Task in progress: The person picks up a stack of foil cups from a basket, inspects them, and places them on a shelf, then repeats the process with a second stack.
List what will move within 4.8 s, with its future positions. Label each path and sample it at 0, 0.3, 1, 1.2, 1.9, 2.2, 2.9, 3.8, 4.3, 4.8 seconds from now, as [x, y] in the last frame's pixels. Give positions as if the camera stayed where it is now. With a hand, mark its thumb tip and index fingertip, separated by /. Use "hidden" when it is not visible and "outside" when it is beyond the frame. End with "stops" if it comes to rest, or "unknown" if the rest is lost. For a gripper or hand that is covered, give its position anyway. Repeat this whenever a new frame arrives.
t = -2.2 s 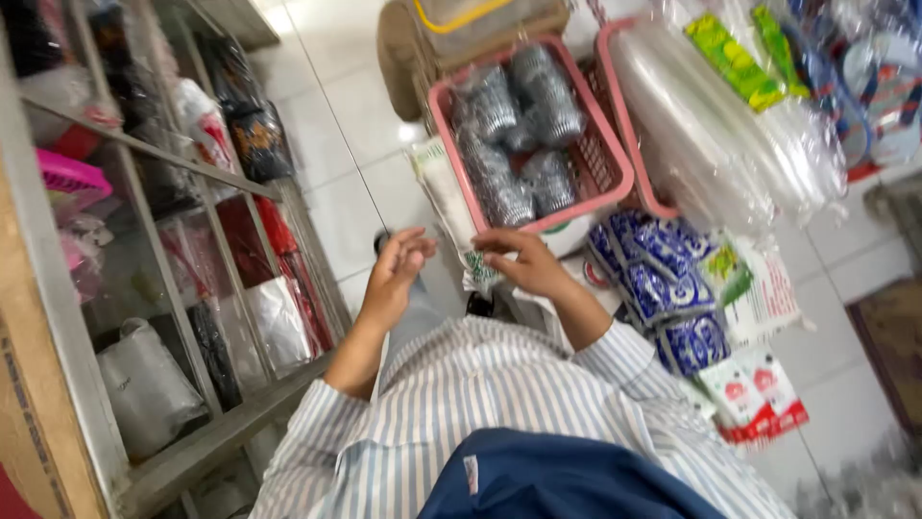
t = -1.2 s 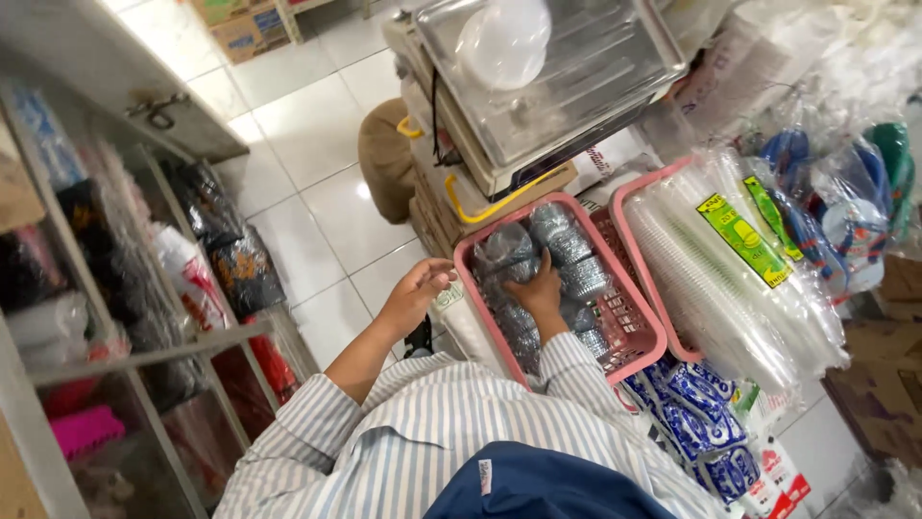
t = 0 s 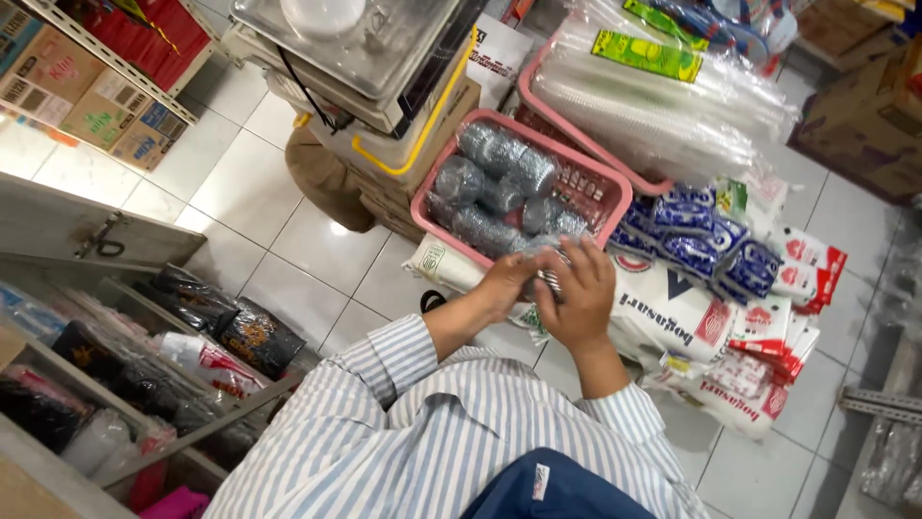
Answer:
wrapped stack of foil cups: [552, 268] [610, 372] [742, 432] [798, 440] outside outside outside outside outside outside
left hand: [543, 259]/[553, 260] [597, 360]/[601, 357] [717, 402]/[730, 410] [783, 412]/[786, 427] outside outside outside outside outside outside
right hand: [539, 282]/[549, 251] [663, 374]/[644, 343] outside/[846, 454] [805, 480]/[865, 463] outside outside outside outside outside outside

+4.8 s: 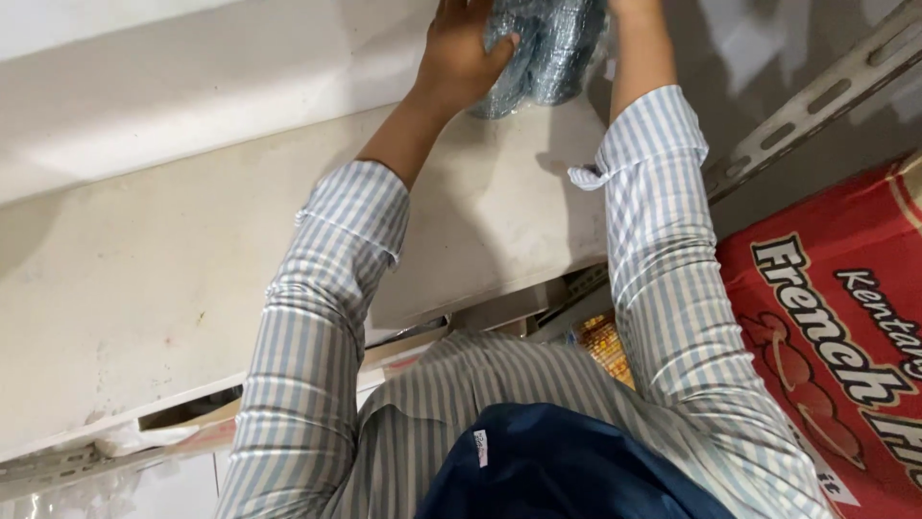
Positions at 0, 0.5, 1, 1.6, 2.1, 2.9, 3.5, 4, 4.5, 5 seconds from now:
left hand: [512, 42]/outside [484, 112]/[456, 37] [289, 415]/[300, 402] outside outside outside outside outside outside unknown
right hand: outside [625, 39]/outside [368, 322]/[347, 329] outside outside outside outside outside outside outside

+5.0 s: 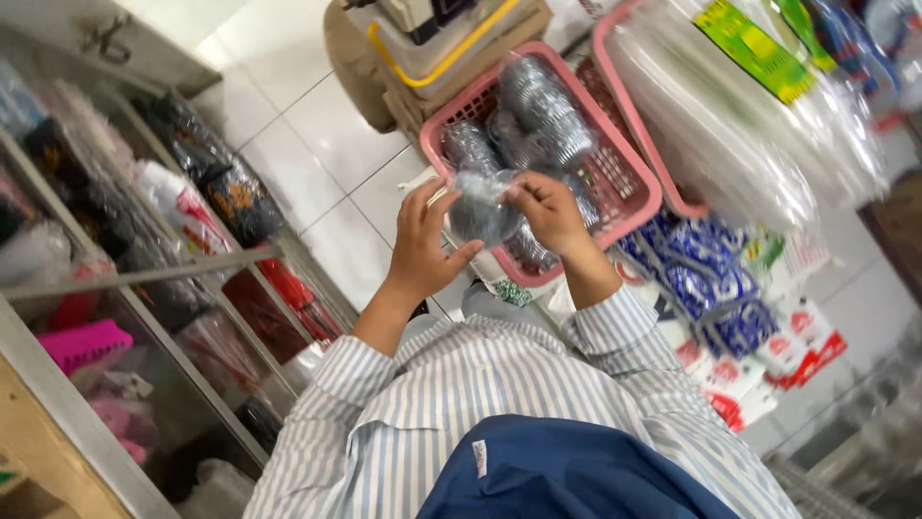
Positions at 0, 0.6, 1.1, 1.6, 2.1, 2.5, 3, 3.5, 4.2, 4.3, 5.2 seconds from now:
small wrapped stack of foil cups: [483, 211] [425, 233] [398, 243] [398, 243] [398, 243] [398, 243] [398, 243] [398, 243] [398, 243] [398, 243] hidden
wrapped stack of foil cups: [494, 197] [494, 197] [494, 197] [501, 194] [508, 175] [552, 255] [592, 339] [584, 400] outside outside outside
left hand: [482, 241]/[455, 195] [474, 325]/[466, 331] [469, 285]/[460, 298] [456, 275]/[459, 289] [456, 280]/[464, 289] [560, 288]/[538, 221] [584, 337]/[601, 312] [596, 390]/[604, 374] outside outside outside
right hand: [511, 188]/[507, 198] [471, 341]/[482, 331] [520, 311]/[526, 298] [524, 211]/[526, 190] [555, 179]/[549, 178] [625, 241]/[618, 247] [658, 343]/[659, 316] [653, 424]/[649, 400] outside outside outside

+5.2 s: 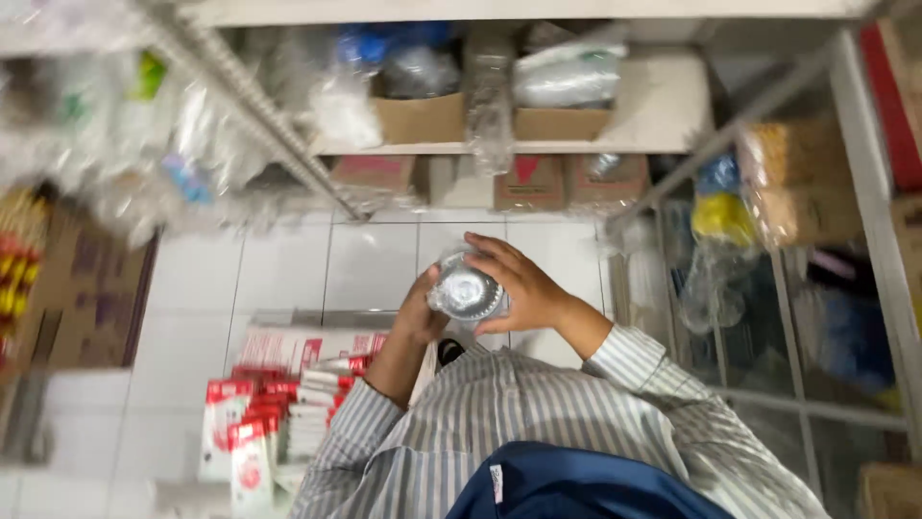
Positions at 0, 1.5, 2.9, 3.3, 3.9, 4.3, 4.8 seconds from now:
wrapped stack of foil cups: [467, 287] outside outside outside outside outside hidden
left hand: [433, 266]/[464, 257] outside outside unknown
right hand: [479, 333]/[466, 256] outside [770, 22]/[767, 8] [766, 19]/[763, 7] outside outside [544, 149]/[531, 151]

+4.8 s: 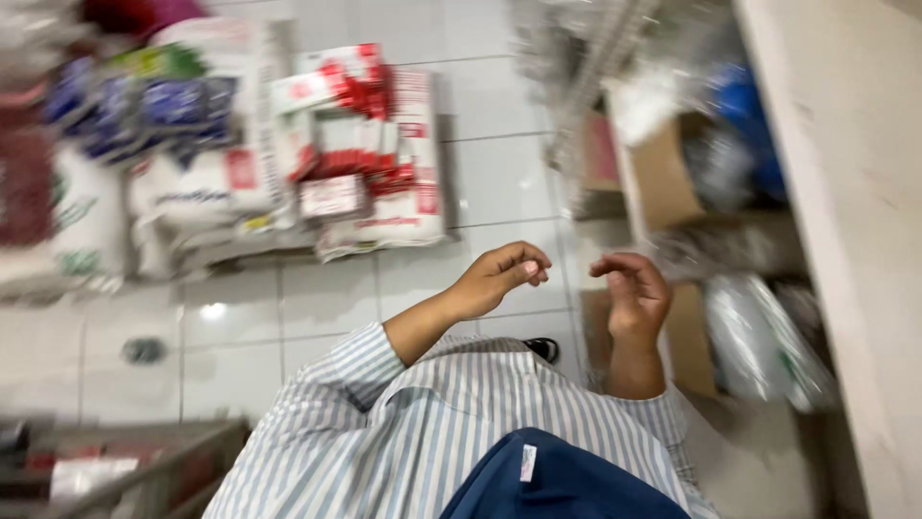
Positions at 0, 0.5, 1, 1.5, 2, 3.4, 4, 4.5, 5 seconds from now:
small wrapped stack of foil cups: [143, 349] [143, 349] [143, 349] [143, 349] [143, 349] [143, 349] [149, 342] [1, 382] outside
left hand: [533, 265]/[547, 264] [266, 294]/[281, 288] [115, 263]/[127, 255] [12, 295]/[19, 288] outside [49, 416]/[52, 415] [109, 403]/[110, 402] outside outside
right hand: [614, 272]/[609, 259] [330, 267]/[316, 260] [151, 204]/[140, 203] outside outside [140, 350]/[130, 352] [160, 341]/[144, 353] [14, 380]/outside outside

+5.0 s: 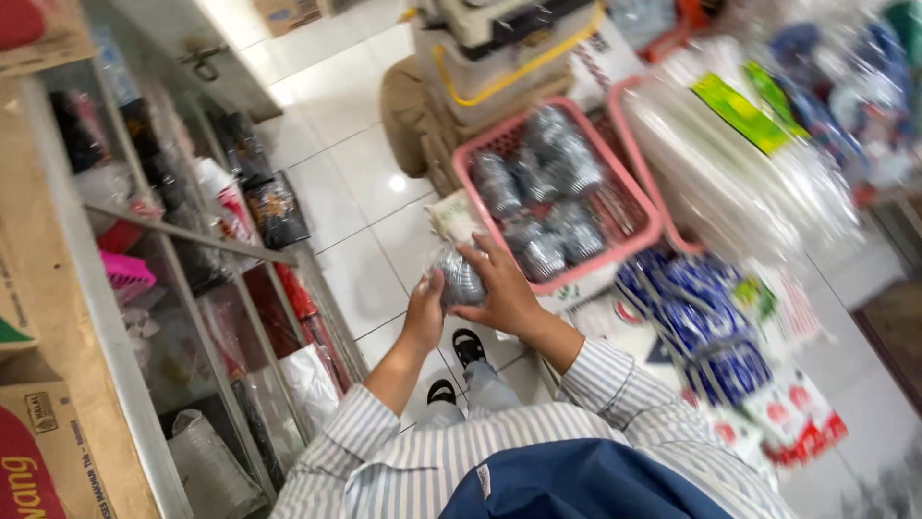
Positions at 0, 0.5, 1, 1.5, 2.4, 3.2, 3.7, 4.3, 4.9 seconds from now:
small wrapped stack of foil cups: [458, 278] [607, 439] outside outside outside outside outside outside outside
left hand: [435, 270]/[457, 259] [610, 408]/[615, 405] outside outside outside outside outside outside outside
right hand: [454, 311]/[460, 244] [592, 463]/[628, 395] outside outside outside outside outside outside outside

